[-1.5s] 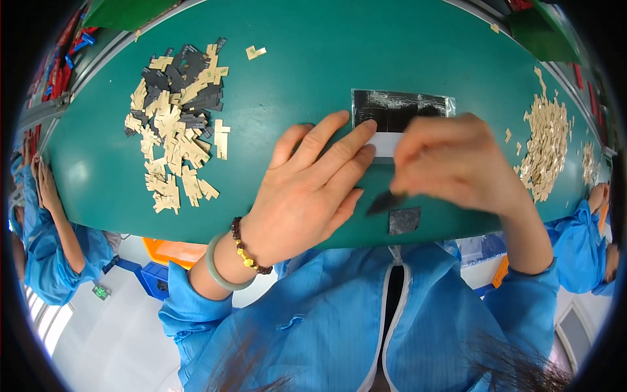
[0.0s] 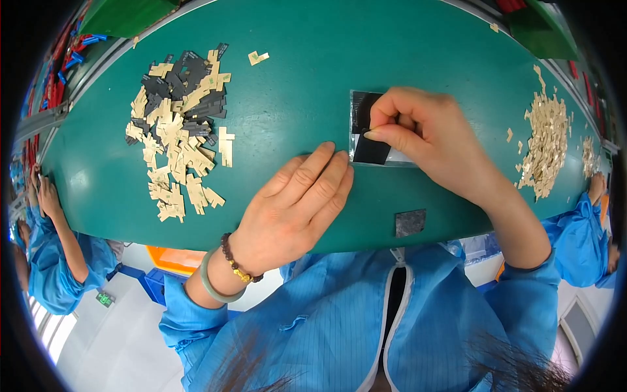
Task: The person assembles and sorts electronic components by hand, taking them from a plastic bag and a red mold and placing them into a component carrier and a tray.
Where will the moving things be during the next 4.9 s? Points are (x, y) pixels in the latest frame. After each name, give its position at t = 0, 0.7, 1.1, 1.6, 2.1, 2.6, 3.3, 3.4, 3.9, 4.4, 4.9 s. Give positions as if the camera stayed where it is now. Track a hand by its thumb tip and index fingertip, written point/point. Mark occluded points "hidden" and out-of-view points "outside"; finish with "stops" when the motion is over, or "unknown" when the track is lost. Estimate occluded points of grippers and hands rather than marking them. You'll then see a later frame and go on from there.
dark gray shiny square sheet: (409, 222) (409, 222) (409, 222) (409, 222) (409, 222) (409, 222) (409, 222) (409, 222) (414, 256) (404, 260) (403, 255)
left hand: (321, 201)/(344, 172) (316, 204)/(339, 176) (316, 203)/(339, 176) (316, 203)/(340, 176) (322, 206)/(337, 176) (318, 199)/(348, 168) (347, 219)/(367, 181) (381, 248)/(403, 220) (397, 272)/(407, 266) (394, 274)/(400, 274) (387, 267)/(391, 266)
right hand: (374, 133)/(380, 129) (368, 135)/(376, 129) (366, 136)/(377, 131) (368, 137)/(375, 130) (366, 136)/(376, 128) (367, 133)/(379, 130) (364, 110)/(378, 101) (374, 115)/(386, 110) (424, 275)/(433, 273) (420, 271)/(426, 274) (419, 264)/(433, 273)

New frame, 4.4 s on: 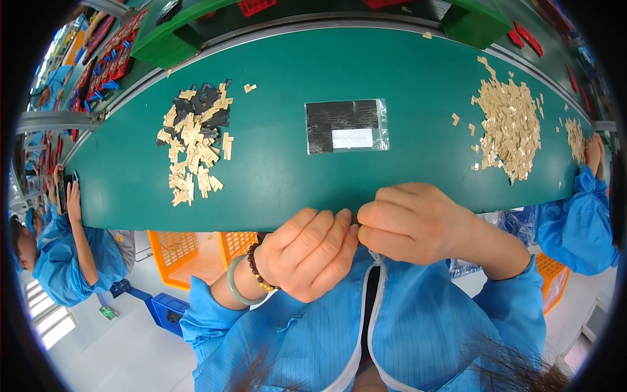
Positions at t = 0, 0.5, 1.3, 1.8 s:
dark gray shiny square sheet: (356, 223) (352, 218) (336, 204) (346, 174)
left hand: (343, 231)/(346, 227) (335, 224)/(336, 219) (313, 209)/(313, 200) (342, 186)/(347, 157)
right hand: (372, 234)/(372, 231) (366, 223)/(376, 226) (346, 227)/(341, 209) (350, 169)/(357, 157)

